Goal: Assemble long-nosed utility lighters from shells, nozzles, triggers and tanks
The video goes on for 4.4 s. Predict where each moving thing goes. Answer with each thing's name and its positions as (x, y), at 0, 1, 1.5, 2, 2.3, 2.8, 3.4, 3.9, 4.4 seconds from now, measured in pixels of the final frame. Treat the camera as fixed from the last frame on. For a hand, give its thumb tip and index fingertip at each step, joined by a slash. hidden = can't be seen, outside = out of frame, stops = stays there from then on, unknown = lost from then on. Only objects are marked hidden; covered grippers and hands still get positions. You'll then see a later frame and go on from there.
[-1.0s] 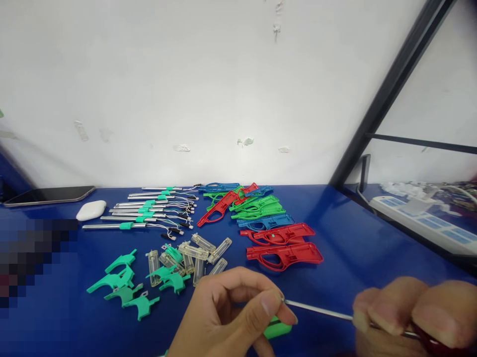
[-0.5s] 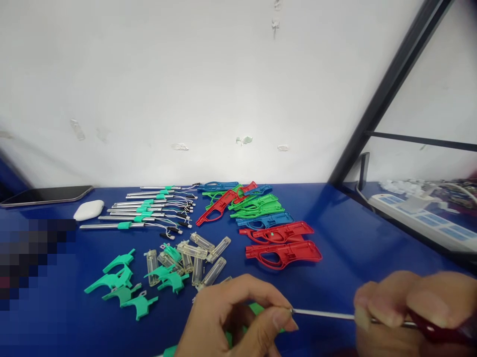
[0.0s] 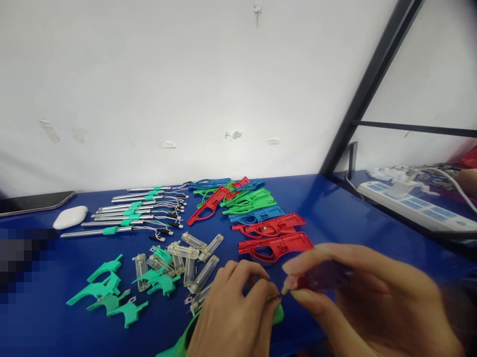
red-handled screwdriver: (313, 280) (290, 276) (289, 275) (290, 282) (288, 283) (287, 285) (286, 287) (287, 282) (288, 283)
right hand: (293, 285)/(320, 258) (284, 278)/(284, 272) (292, 265)/(273, 249) (287, 274)/(283, 260) (290, 281)/(277, 265) (288, 283)/(283, 279) (291, 285)/(279, 276) (298, 275)/(275, 272) (290, 287)/(277, 267)

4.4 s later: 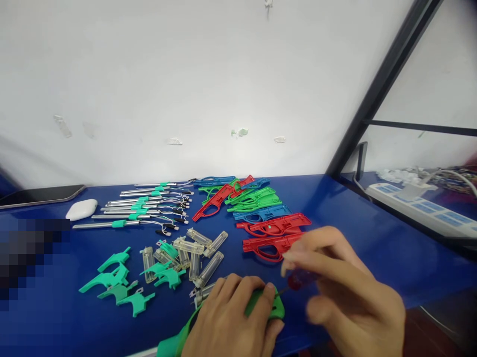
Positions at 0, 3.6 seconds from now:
green long-nosed lighter: (211, 326) (325, 212)
right hand: (298, 284)/(285, 265) (333, 237)/(334, 226)

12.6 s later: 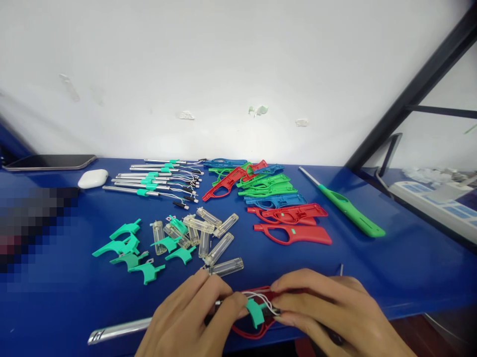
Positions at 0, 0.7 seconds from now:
left hand: (228, 310)/(243, 302) (228, 299)/(237, 315)
right hand: (282, 317)/(271, 312) (293, 315)/(279, 316)

